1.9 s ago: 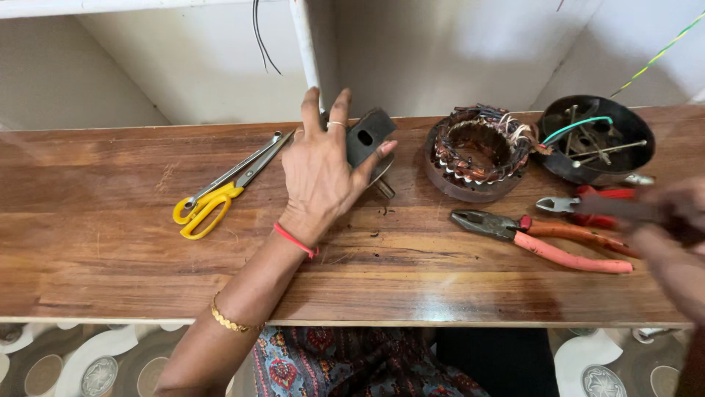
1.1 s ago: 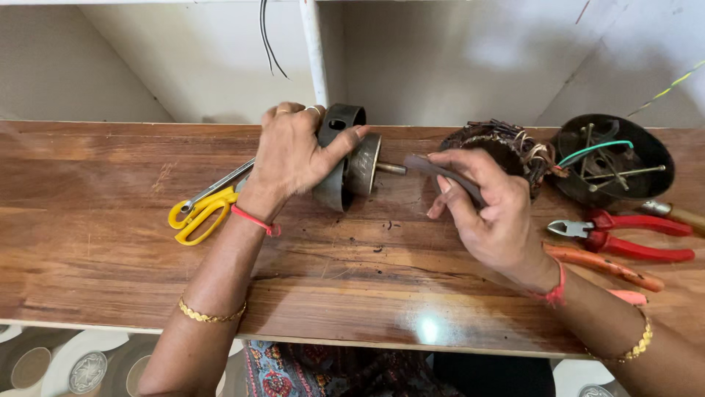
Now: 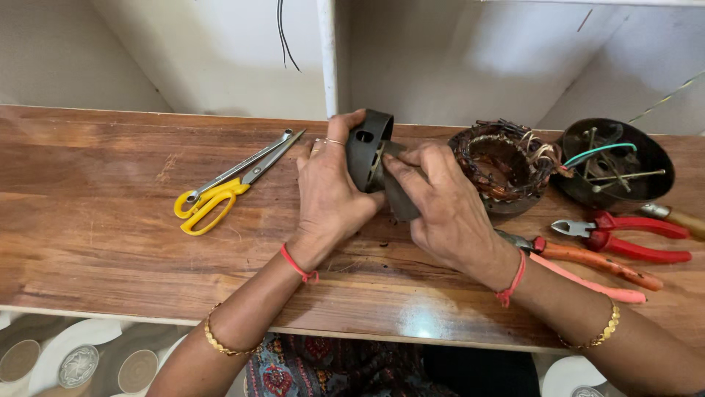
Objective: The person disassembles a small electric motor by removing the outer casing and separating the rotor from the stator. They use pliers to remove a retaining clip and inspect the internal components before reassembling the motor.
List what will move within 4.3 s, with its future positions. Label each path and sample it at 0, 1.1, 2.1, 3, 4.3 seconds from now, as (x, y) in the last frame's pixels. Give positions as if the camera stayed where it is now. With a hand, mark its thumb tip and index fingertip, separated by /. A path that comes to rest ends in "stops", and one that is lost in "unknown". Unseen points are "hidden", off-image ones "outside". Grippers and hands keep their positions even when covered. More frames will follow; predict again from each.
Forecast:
dark folded sandpaper: (399, 187) (408, 180) (397, 195) (399, 205) (404, 204)
left hand: (387, 186)/(358, 111) (388, 197)/(358, 124) (384, 194)/(354, 126) (384, 185)/(346, 131) (386, 199)/(349, 148)
right hand: (411, 190)/(393, 151) (418, 177)/(394, 161) (425, 194)/(396, 163) (417, 208)/(395, 176) (414, 183)/(388, 164)

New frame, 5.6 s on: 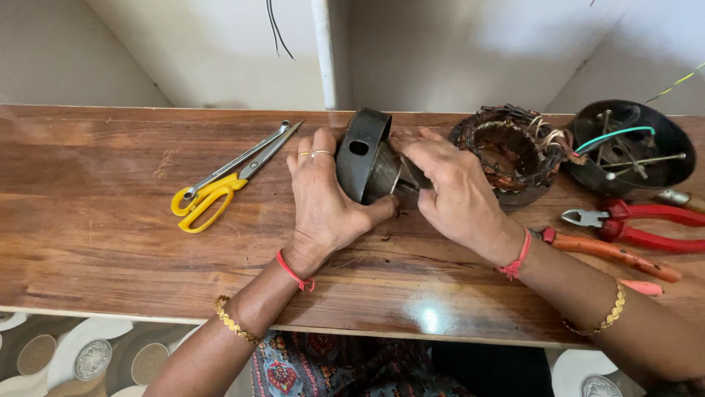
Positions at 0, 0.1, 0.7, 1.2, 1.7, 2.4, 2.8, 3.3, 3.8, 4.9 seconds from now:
dark folded sandpaper: (413, 172) (403, 207) (407, 175) (387, 205) (406, 189) (402, 195) (396, 188) (447, 146) (440, 176) (432, 169)
left hand: (386, 201)/(344, 149) (384, 197)/(345, 144) (386, 200)/(339, 152) (374, 190)/(342, 148) (387, 201)/(337, 146) (379, 202)/(339, 155) (383, 204)/(338, 154) (386, 199)/(337, 144) (390, 188)/(363, 126) (413, 173)/(416, 145)
right hand: (421, 194)/(395, 162) (423, 192)/(393, 161) (412, 188)/(387, 169) (412, 200)/(377, 171) (424, 192)/(395, 162) (418, 185)/(382, 161) (409, 180)/(385, 169) (441, 157)/(429, 146) (430, 176)/(414, 169) (426, 195)/(413, 138)

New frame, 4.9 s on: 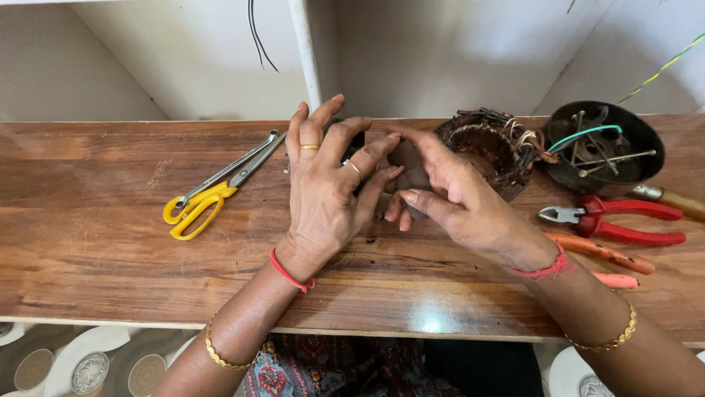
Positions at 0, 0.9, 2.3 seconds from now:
dark folded sandpaper: (408, 168) (404, 163) (358, 168)
left hand: (390, 171)/(391, 144) (392, 168)/(379, 136) (364, 191)/(320, 110)
right hand: (403, 192)/(390, 138) (421, 176)/(387, 155) (373, 189)/(359, 175)

